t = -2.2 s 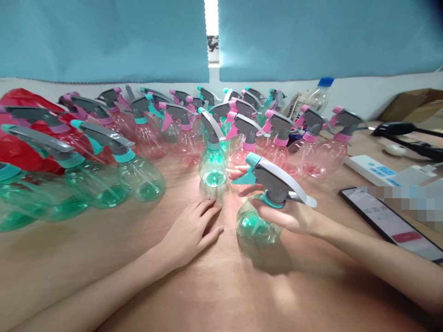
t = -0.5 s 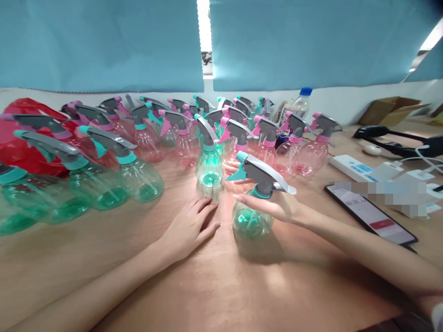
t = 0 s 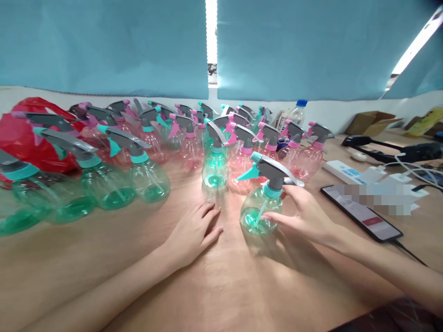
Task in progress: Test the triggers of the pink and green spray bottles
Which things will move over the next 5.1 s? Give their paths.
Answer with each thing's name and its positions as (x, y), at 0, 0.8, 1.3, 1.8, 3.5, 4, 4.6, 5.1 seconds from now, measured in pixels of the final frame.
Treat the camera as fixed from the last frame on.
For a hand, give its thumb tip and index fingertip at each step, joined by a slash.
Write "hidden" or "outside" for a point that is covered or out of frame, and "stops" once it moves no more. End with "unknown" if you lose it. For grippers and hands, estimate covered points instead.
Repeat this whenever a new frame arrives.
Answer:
green spray bottle: (264, 199) (187, 179) (183, 170) (181, 165) stops
green spray bottle: (215, 161) (215, 161) (215, 161) (215, 161) (249, 201) (276, 201) (274, 195) (273, 195)
left hand: (221, 228)/(221, 212) (184, 247)/(187, 229) (183, 249)/(187, 229) (183, 247)/(186, 227) (254, 230)/(240, 188) (277, 238)/(268, 192) (235, 227)/(236, 200) (231, 222)/(231, 203)
right hand: (261, 214)/(268, 196) (173, 188)/(192, 162) (174, 176)/(188, 155) (190, 177)/(199, 153) (250, 214)/(250, 193) (268, 188)/(268, 179) (268, 186)/(275, 191) (268, 185)/(279, 190)

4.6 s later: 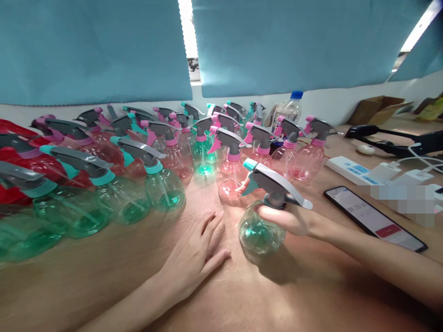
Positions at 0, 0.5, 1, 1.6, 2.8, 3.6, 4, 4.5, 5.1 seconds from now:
green spray bottle: (267, 217) (260, 207) (245, 200) (251, 207) hidden (248, 204) (250, 205) (251, 205) (248, 204)
right hand: (258, 207)/(266, 216) (258, 206)/(271, 214) (251, 203)/(248, 214) (252, 203)/(240, 193) unknown

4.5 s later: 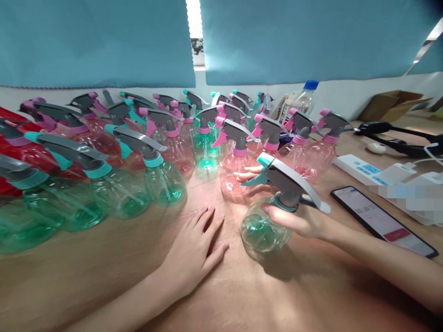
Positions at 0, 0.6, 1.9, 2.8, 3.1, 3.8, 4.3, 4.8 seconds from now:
right hand: (265, 208)/(247, 186) (268, 210)/(240, 189) (265, 208)/(236, 185) (264, 205)/(239, 185) (266, 208)/(249, 188) (269, 207)/(264, 206) (272, 205)/(274, 200) (269, 203)/(276, 205)

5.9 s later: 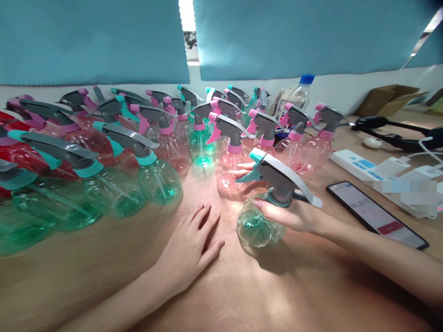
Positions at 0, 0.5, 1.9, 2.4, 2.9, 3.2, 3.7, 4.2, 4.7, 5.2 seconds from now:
green spray bottle: (267, 209) (267, 210) (266, 212) (263, 215) (256, 211) (212, 187) (199, 170) stops
pink spray bottle: (232, 161) (232, 161) (232, 161) (232, 161) (232, 161) (232, 161) (232, 161) (232, 161) (232, 161) (226, 169)
left hand: (222, 240)/(220, 214) (221, 240)/(220, 214) (222, 239)/(220, 215) (223, 239)/(221, 216) (212, 253)/(214, 228) (194, 275)/(207, 262) (195, 277)/(208, 269) (195, 275)/(209, 266) (196, 269)/(209, 264) (195, 267)/(206, 268)
right hand: (253, 197)/(235, 188) (262, 203)/(239, 192) (258, 200)/(243, 190) (242, 208)/(238, 194) (257, 233)/(263, 198) (209, 208)/(216, 176) (194, 185)/(205, 155) (200, 185)/(205, 156) (233, 169)/(245, 147) (222, 169)/(235, 160)

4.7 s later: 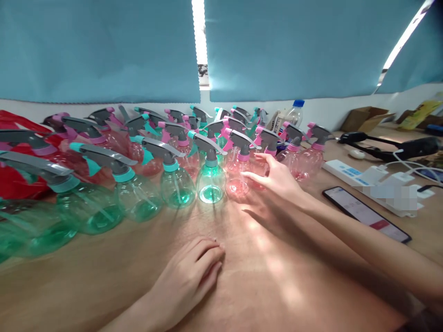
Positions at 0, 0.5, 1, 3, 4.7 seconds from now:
pink spray bottle: (239, 169) (243, 172) (268, 200) hidden (289, 197)
left hand: (218, 262)/(229, 257) (219, 259)/(228, 260) (257, 233)/(241, 200) (246, 242)/(246, 217) unknown
right hand: (244, 174)/(253, 156) (235, 175)/(244, 167) (261, 212)/(271, 195) unknown

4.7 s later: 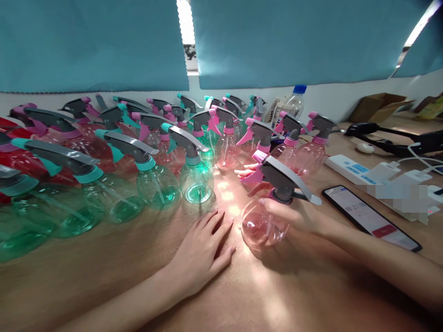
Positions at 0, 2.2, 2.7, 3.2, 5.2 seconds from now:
right hand: (264, 199)/(265, 195) (263, 196)/(260, 195) (261, 196)/(258, 195) (261, 197)/(262, 197) (266, 198)/(281, 204)

